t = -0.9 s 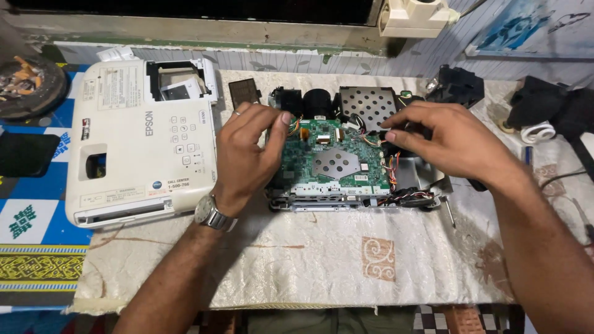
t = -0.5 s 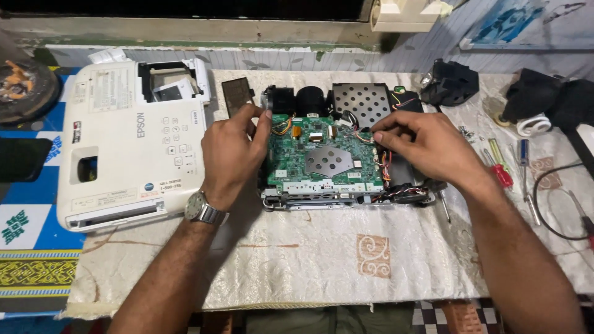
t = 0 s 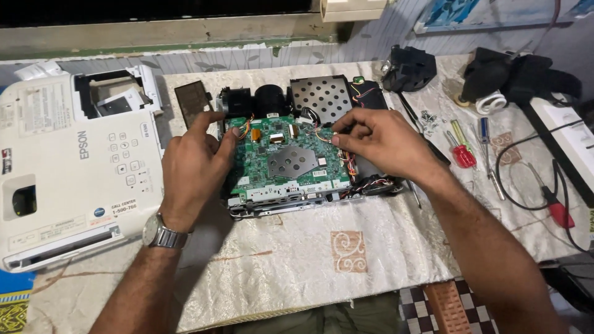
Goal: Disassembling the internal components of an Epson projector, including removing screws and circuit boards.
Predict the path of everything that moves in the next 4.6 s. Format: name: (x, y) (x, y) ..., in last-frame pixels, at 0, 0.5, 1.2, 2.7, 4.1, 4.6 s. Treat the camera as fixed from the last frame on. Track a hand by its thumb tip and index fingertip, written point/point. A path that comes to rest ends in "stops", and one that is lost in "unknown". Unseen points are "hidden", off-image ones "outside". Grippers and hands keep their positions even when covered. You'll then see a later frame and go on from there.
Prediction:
green circuit board with metal bracket: (288, 160) (288, 160) (289, 160) (289, 157) (279, 159) (267, 153)
left hand: (234, 135)/(226, 122) (238, 140)/(226, 124) (245, 147)/(226, 126) (236, 134)/(223, 120) (218, 101)/(217, 109) (215, 121)/(198, 90)
right hand: (340, 144)/(336, 134) (340, 144)/(337, 134) (360, 210)/(366, 203) (357, 200)/(361, 198) (349, 204)/(354, 200) (334, 214)/(333, 211)

